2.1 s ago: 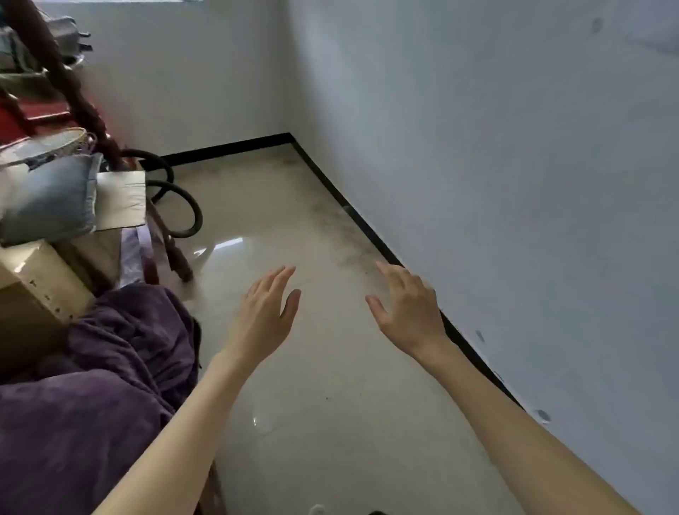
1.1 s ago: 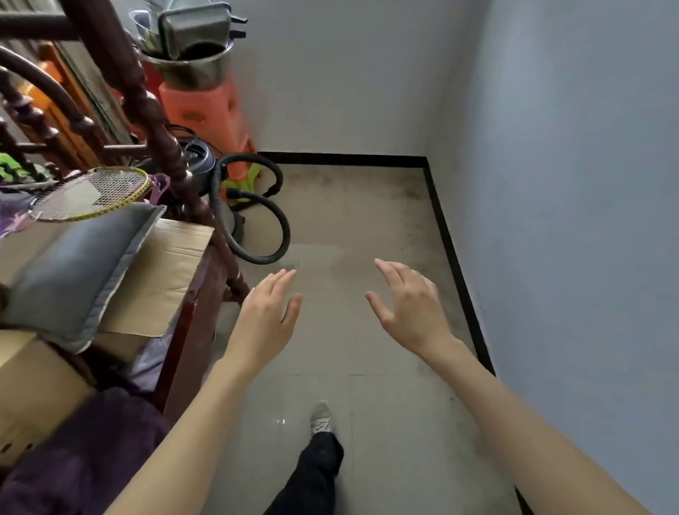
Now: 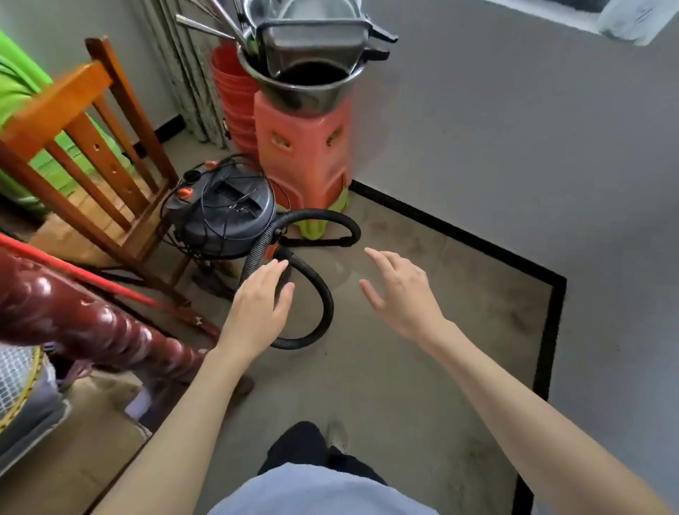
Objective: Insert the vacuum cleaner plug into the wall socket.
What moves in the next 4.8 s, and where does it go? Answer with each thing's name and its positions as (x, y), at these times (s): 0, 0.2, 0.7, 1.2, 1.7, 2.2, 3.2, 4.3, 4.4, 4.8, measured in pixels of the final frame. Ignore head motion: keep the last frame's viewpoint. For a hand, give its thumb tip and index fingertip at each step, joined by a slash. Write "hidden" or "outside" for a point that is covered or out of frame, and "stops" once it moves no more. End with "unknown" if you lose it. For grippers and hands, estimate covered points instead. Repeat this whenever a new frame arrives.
gray canister vacuum cleaner: (225, 212) (225, 212) (225, 212) (225, 212) (223, 203) (238, 211) (282, 246) (322, 314) (325, 324) (331, 370)
left hand: (289, 285)/(285, 259) (265, 247)/(258, 228) (239, 191)/(229, 184) (219, 193)/(208, 186) (215, 192)/(204, 191) (239, 204)/(220, 201) (282, 242)/(263, 233) (325, 323)/(310, 301) (327, 334)/(313, 308) (329, 386)/(318, 355)
right hand: (363, 281)/(369, 249) (336, 237)/(338, 211) (285, 175)/(281, 160) (242, 181)/(239, 173) (227, 184)/(224, 183) (242, 195)/(240, 191) (287, 233)/(286, 226) (333, 309)/(338, 298) (336, 319)/(342, 307) (342, 376)/(351, 355)

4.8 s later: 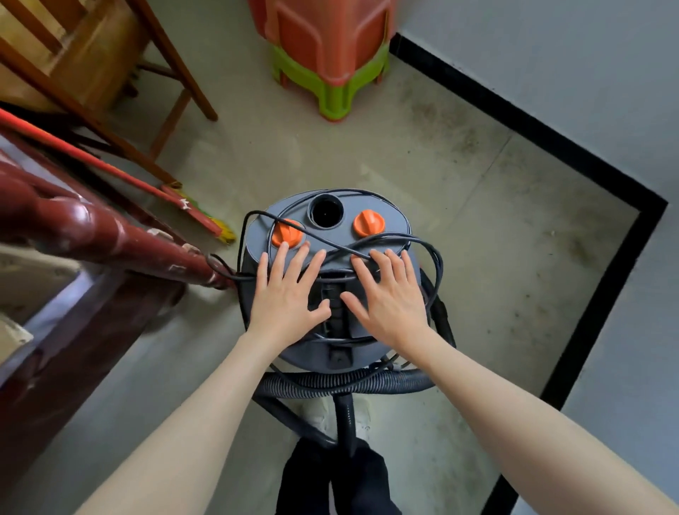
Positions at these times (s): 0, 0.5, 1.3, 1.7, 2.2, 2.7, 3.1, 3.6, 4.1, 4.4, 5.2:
gray canister vacuum cleaner: (333, 278) (305, 359) (240, 437) (185, 447) (159, 446) (139, 454) stops
black power cord with plug: (345, 250) (345, 250) (345, 250) (345, 250) (345, 250) (345, 250) (345, 250) (188, 390) (199, 383) (291, 412) (300, 436)
left hand: (327, 299)/(316, 255) (284, 380)/(291, 332) (194, 460)/(206, 414) (136, 472)/(149, 424) (107, 466)/(118, 420) (47, 484)/(58, 419) (73, 443)/(62, 398) (69, 463)/(61, 458) outside outside/(30, 497) (70, 489)/(75, 475)
right hand: (347, 288)/(364, 262) (321, 385)/(341, 348) (253, 458)/(277, 413) (196, 468)/(229, 424) (162, 469)/(200, 427) (70, 507)/(155, 417) (70, 500)/(121, 418) (117, 501)/(108, 491) outside outside outside

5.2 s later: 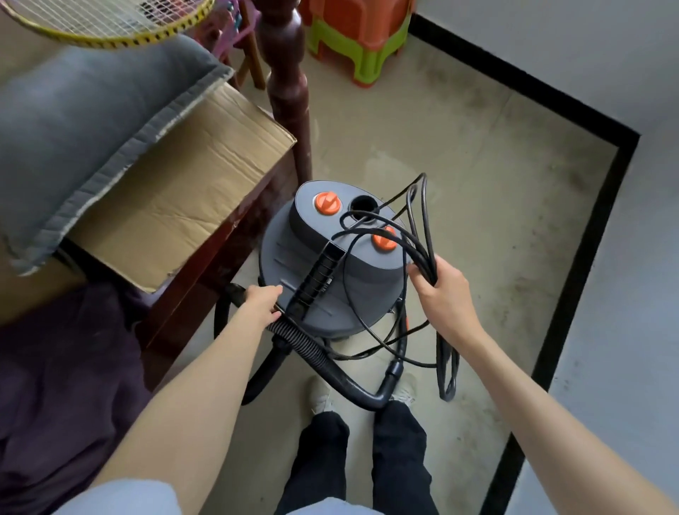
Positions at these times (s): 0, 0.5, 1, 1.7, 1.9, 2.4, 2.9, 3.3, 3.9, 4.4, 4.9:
black power cord with plug: (422, 265) (411, 284) (365, 281) (353, 288) (355, 302) (349, 298) (339, 296) (400, 289) (544, 215) (640, 228) (639, 228)
left hand: (280, 290)/(272, 291) (312, 300)/(312, 293) (332, 353)/(340, 352) (276, 294)/(288, 300) (281, 281)/(282, 282) (254, 278)/(256, 274) (243, 272)/(247, 261) (304, 269)/(308, 265) (636, 170)/(644, 168) outside outside
right hand: (412, 262)/(422, 280) (383, 267)/(394, 271) (341, 285)/(346, 291) (316, 307)/(315, 309) (316, 319)/(324, 326) (317, 307)/(314, 312) (305, 311)/(307, 319) (381, 291)/(377, 298) (597, 229)/(602, 248) outside outside

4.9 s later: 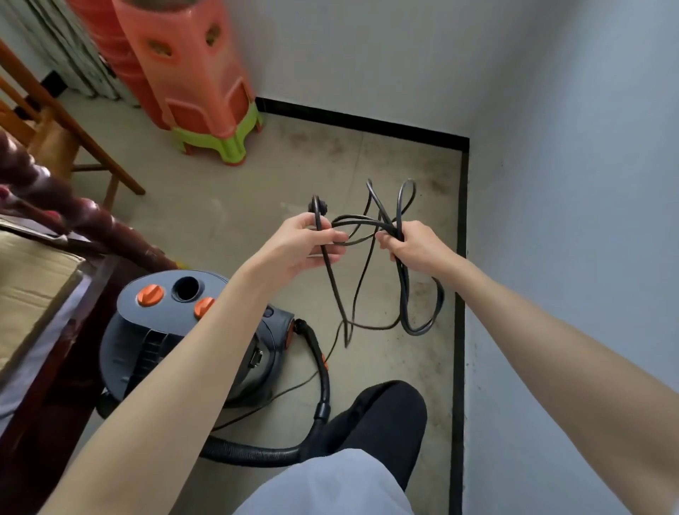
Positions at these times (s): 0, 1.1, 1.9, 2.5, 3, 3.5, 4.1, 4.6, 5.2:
black power cord with plug: (382, 239) (334, 124) (385, 71) (403, 65) (430, 95) (479, 149) (492, 165) (495, 165) (499, 165)
left hand: (339, 235)/(332, 227) (334, 78)/(337, 83) (400, 57)/(402, 58) (434, 41)/(436, 39) (470, 73)/(468, 78) (481, 146)/(480, 149) (490, 163)/(490, 164) (494, 167)/(484, 169) (496, 167)/(486, 167)
right hand: (376, 230)/(379, 244) (356, 103)/(349, 115) (428, 42)/(431, 39) (460, 44)/(459, 46) (484, 80)/(479, 84) (516, 156)/(521, 140) stops

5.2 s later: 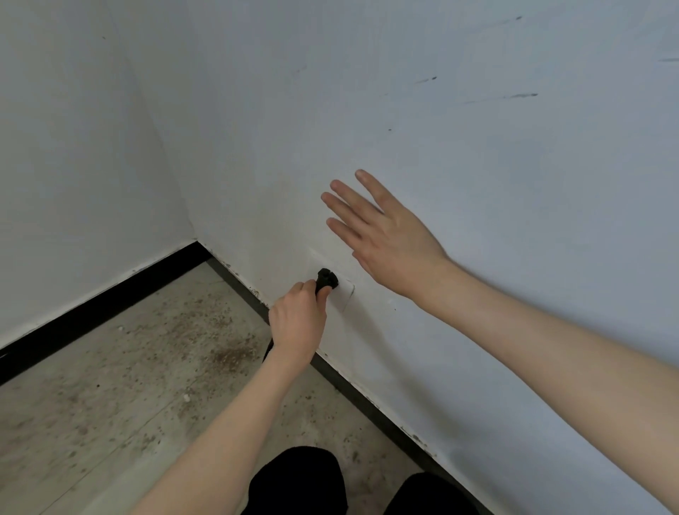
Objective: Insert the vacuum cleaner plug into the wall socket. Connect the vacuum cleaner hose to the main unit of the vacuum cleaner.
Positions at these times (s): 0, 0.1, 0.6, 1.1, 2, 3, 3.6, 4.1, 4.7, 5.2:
black power cord with plug: (325, 281) (325, 280) outside stops
left hand: (323, 288)/(309, 306) (321, 283)/(308, 300) (301, 211)/(279, 152) unknown
right hand: (356, 244)/(326, 208) (356, 247)/(325, 209) (405, 321)/(383, 230) unknown

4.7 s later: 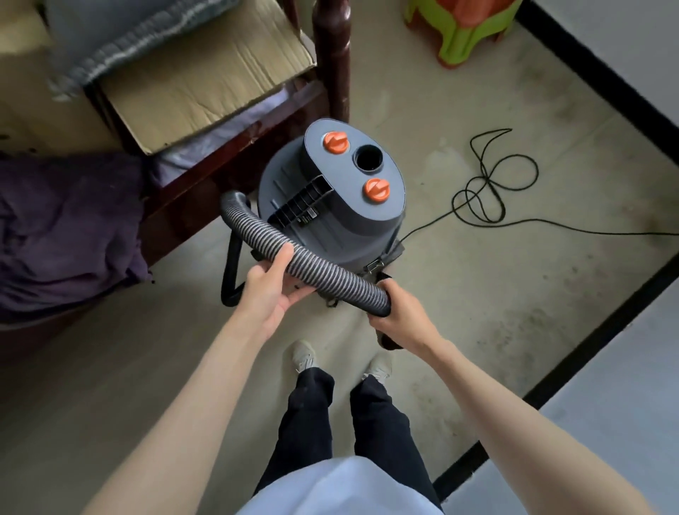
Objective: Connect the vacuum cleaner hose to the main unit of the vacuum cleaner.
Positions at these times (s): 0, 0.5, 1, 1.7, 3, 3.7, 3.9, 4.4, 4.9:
black ribbed vacuum hose: (308, 265) (378, 205) (435, 99) (439, 72) (497, 126) (472, 154) (471, 170) (418, 185) (379, 256)
left hand: (292, 249)/(296, 254) (330, 231)/(327, 154) (368, 136)/(356, 49) (400, 131)/outside (398, 195)/(397, 130) (410, 213)/(407, 165) (454, 195)/(450, 157) (414, 186)/(415, 164) (408, 212)/(410, 208)
right hand: (373, 317)/(375, 299) (461, 252)/(451, 206) (539, 141)/(575, 88) (559, 153)/(561, 148) outside/(620, 82) (634, 69)/(548, 110) (559, 112)/(518, 130) (505, 119)/(489, 127) (485, 160)/(475, 179)

